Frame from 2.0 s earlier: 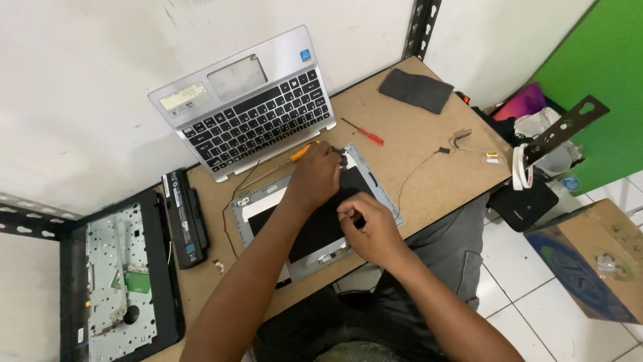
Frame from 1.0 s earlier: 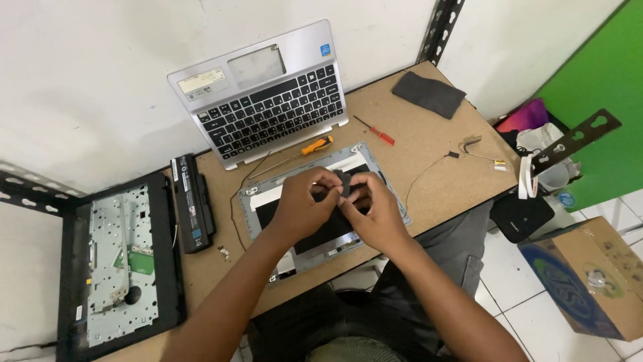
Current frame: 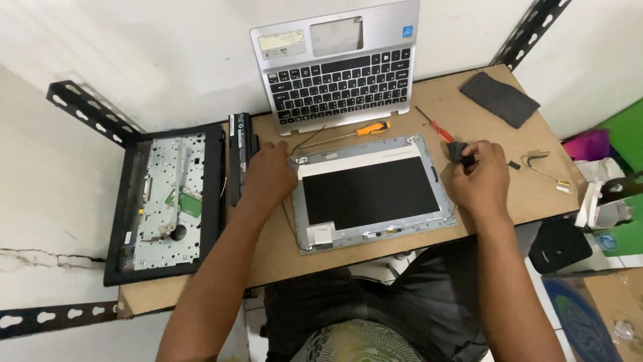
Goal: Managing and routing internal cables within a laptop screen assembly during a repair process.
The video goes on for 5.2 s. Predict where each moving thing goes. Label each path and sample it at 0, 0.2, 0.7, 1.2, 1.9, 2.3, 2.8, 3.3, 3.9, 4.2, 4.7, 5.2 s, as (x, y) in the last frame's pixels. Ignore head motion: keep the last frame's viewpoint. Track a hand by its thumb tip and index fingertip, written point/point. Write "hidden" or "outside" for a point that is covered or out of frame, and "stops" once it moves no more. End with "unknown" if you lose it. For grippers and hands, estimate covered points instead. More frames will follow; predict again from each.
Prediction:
thin black antenna wire: (286, 176) (286, 176) (286, 176) (286, 156) (307, 138) (313, 137) (318, 136) (316, 129) (346, 158) (342, 160) (312, 168) (313, 168)
left hand: (285, 168)/(285, 154) (281, 165)/(284, 155) (283, 159)/(289, 150) (283, 159)/(292, 156) (307, 142)/(306, 146) (308, 141)/(307, 146) (316, 137)/(316, 140) (320, 118)/(317, 127) (349, 152)/(349, 157) (347, 156)/(350, 153) (291, 221)/(292, 222) (296, 239)/(295, 238)
right hand: (463, 167)/(468, 157) (458, 168)/(464, 158) (457, 169)/(462, 159) (458, 166)/(460, 156) (459, 167)/(463, 158) (460, 166)/(463, 157) (461, 167)/(464, 158) (464, 156)/(462, 149) (317, 193)/(316, 173) (310, 188)/(306, 179) (310, 176)/(304, 177) (314, 176)/(306, 175)

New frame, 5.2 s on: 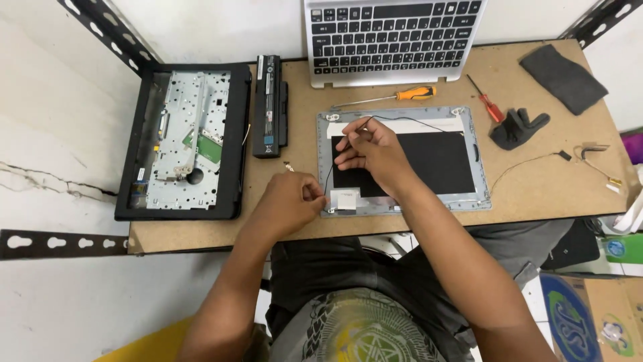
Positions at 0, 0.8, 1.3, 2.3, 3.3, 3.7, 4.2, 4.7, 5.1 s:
thin black antenna wire: (360, 125) (360, 129) (362, 129) (365, 128) (372, 146) (373, 145) (374, 145) (371, 146) (371, 166)
left hand: (324, 201)/(322, 200) (316, 204)/(320, 201) (309, 223)/(320, 220) (302, 217)/(312, 215) (316, 222)/(324, 217) (317, 224)/(324, 215) (318, 224)/(325, 218) (323, 223)/(326, 218) (323, 223)/(325, 216)
right hand: (352, 136)/(343, 134) (350, 139)/(342, 134) (350, 142)/(341, 137) (358, 139)/(346, 137) (349, 157)/(343, 151) (350, 156)/(343, 152) (352, 156)/(343, 153) (347, 168)/(343, 153) (341, 173)/(338, 163)

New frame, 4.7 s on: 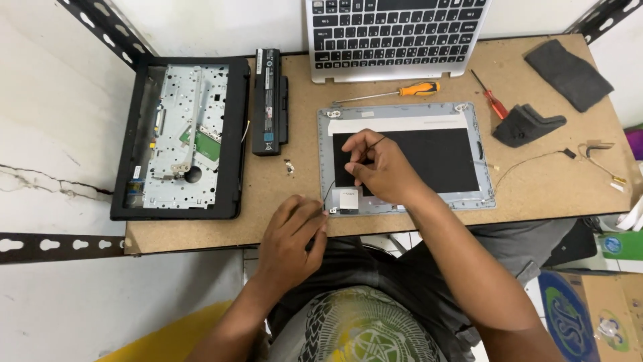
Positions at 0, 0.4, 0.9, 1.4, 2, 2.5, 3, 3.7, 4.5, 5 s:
thin black antenna wire: (375, 144) (375, 164) (377, 167) (377, 178) (379, 176) (370, 166) (369, 158) (367, 154) stops
left hand: (325, 223)/(329, 218) (326, 223)/(327, 216) (325, 224)/(326, 215) (326, 224)/(328, 216) (332, 225)/(330, 219) (333, 225)/(330, 219) (335, 229)/(331, 224) (318, 204)/(316, 211) (317, 197)/(315, 204) (319, 197)/(316, 204)
right hand: (349, 166)/(345, 151) (343, 171)/(341, 161) (340, 170)/(337, 161) (345, 178)/(339, 170) (348, 181)/(342, 170) (335, 172)/(328, 162) (332, 171)/(326, 161) stops

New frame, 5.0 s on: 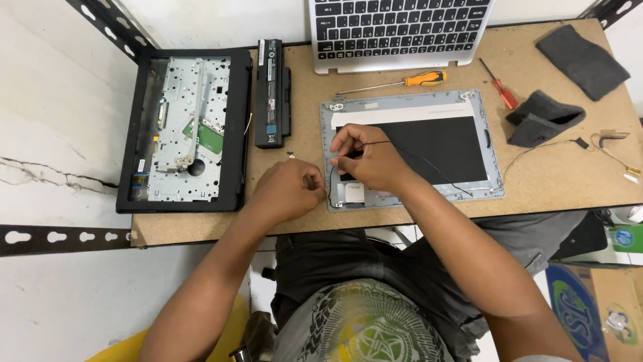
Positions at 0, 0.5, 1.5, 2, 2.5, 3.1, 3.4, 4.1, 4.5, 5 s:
thin black antenna wire: (369, 144) (369, 145) (364, 139) (362, 146) (360, 141) (353, 124) (350, 124) (348, 118) (347, 116) (342, 115)
left hand: (323, 190)/(321, 197) (324, 192)/(322, 198) (321, 192)/(332, 184) (325, 194)/(331, 182) (323, 194)/(330, 179) (323, 192)/(330, 188) stops
right hand: (334, 163)/(332, 153) (334, 162)/(332, 151) (331, 159)/(328, 151) (332, 160)/(330, 155) (329, 158)/(328, 151) (329, 150)/(330, 145) (327, 149)/(328, 144) (328, 144)/(329, 135) (329, 139)/(331, 130) (325, 136)/(326, 127)

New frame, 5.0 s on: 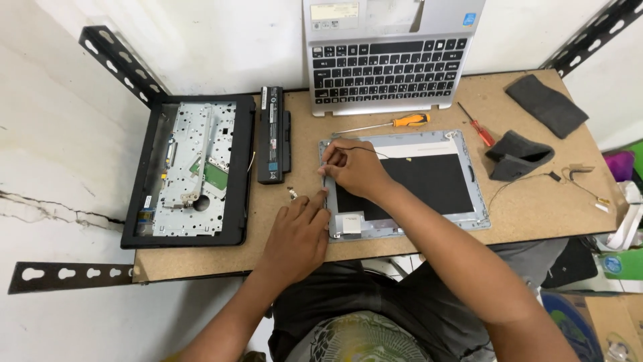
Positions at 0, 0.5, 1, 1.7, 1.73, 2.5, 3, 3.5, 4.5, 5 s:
thin black antenna wire: (337, 151) (330, 155) (322, 149) (324, 147) (324, 147) (319, 151) (320, 148) (321, 147) stops
left hand: (321, 224)/(327, 219) (321, 221)/(326, 220) (325, 216)/(326, 217) (331, 207)/(328, 205) (331, 206)/(328, 204) (334, 205)/(330, 196) (336, 207)/(329, 192) (336, 204)/(332, 185) (315, 176)/(320, 158) (316, 176)/(321, 164)
right hand: (321, 169)/(322, 161) (319, 167)/(319, 162) (319, 155)/(318, 147) (318, 151)/(320, 143) (318, 151)/(319, 143) (313, 149)/(315, 144) (315, 149)/(315, 143) (317, 148)/(318, 141) stops

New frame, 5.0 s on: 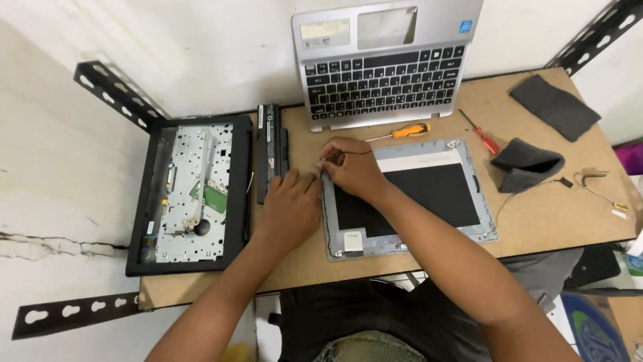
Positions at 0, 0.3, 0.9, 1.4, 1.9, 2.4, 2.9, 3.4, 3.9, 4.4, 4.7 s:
right hand: (317, 166)/(320, 158) (318, 166)/(319, 159) (317, 173)/(317, 166) (320, 174)/(316, 165) (321, 168)/(318, 162) (323, 167)/(320, 158) (320, 166)/(318, 158) (321, 163)/(317, 157) (326, 158)/(321, 151) stops

